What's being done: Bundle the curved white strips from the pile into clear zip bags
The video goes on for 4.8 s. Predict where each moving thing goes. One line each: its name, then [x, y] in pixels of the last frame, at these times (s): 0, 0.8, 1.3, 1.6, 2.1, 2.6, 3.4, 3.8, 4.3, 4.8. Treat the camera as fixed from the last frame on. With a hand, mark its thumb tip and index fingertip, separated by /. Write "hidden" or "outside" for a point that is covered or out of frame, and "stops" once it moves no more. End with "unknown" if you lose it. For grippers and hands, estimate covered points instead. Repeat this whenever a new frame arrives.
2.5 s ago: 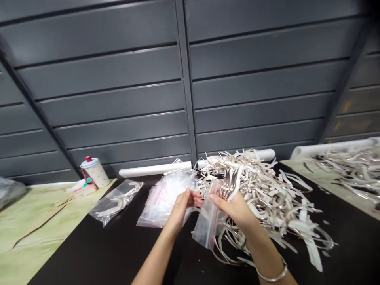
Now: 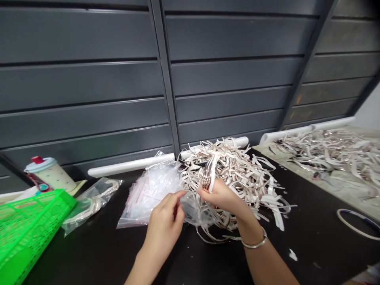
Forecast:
clear zip bag: [195, 209] [181, 218] [184, 214] [186, 212] [184, 213] [195, 227] [175, 209] [181, 269] [185, 270] [184, 272]
bundle of curved white strips: [208, 174] [208, 197] [199, 208] [194, 212] [185, 219] [196, 244] [177, 210] [181, 249] stops
left hand: [179, 204]/[185, 195] [170, 201]/[173, 199] [180, 205]/[185, 201] [199, 219]/[205, 214] [173, 196]/[174, 200] [173, 190]/[170, 196] [157, 198]/[153, 203] [167, 266]/[162, 279] [169, 277]/outside outside
right hand: [200, 193]/[207, 199] [178, 217]/[180, 214] [179, 220]/[173, 230] unknown

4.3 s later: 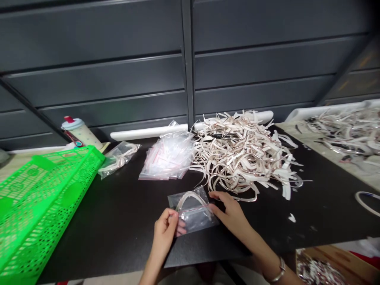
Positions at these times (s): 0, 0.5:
right hand: [210, 205]/[208, 196] [207, 213]/[208, 220]

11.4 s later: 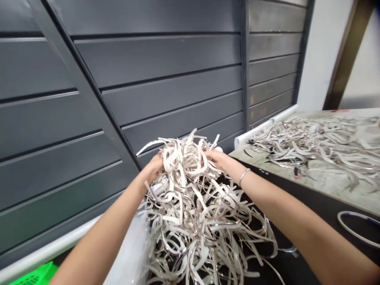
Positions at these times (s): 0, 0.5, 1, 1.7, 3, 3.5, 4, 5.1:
pile of curved white strips: [193, 202] [194, 206] [200, 224] [204, 227] [206, 224] stops
left hand: [176, 162]/[172, 155] [164, 151]/[158, 143] [181, 173]/[184, 176] [193, 237]/[192, 241] outside outside outside outside
right hand: [199, 157]/[195, 154] [181, 143]/[186, 143] [208, 186]/[199, 173] outside outside outside outside outside

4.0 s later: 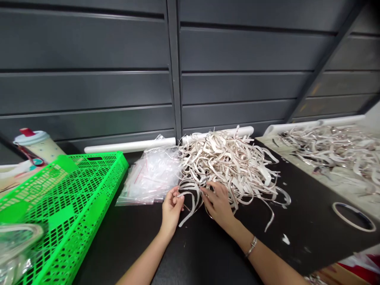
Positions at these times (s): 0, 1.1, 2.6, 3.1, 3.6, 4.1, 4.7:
small bunch of curved white strips: [190, 199] [187, 202] [194, 199] [168, 191] [173, 191] stops
left hand: [183, 195]/[179, 188] [180, 195]/[183, 201] [197, 209]/[204, 209] [172, 196]/[176, 194] [176, 197]/[180, 196] stops
right hand: [205, 195]/[200, 190] [196, 209]/[192, 209] [198, 207]/[199, 216] [205, 199]/[197, 196] [200, 202]/[196, 206] [203, 201]/[196, 204] [215, 188]/[212, 190]

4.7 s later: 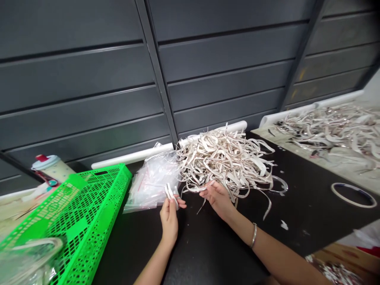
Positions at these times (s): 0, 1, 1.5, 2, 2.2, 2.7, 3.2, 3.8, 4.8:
small bunch of curved white strips: [170, 194] [180, 200] [169, 197] [169, 200] [165, 178] [165, 171] [154, 167] [163, 168] [171, 172]
left hand: [174, 199]/[178, 197] [180, 199]/[183, 200] [166, 192]/[168, 191] [166, 188]/[169, 191] [164, 175]/[170, 180] [163, 169]/[171, 169] [156, 172]/[164, 168] [164, 172]/[173, 170] [173, 170]/[176, 168]
right hand: [208, 185]/[207, 188] [198, 196]/[200, 195] [206, 187]/[208, 185] [201, 175]/[199, 169] [195, 165]/[194, 163] [180, 181]/[181, 182] [197, 161]/[193, 160] [201, 162]/[198, 161] [198, 165]/[191, 158]

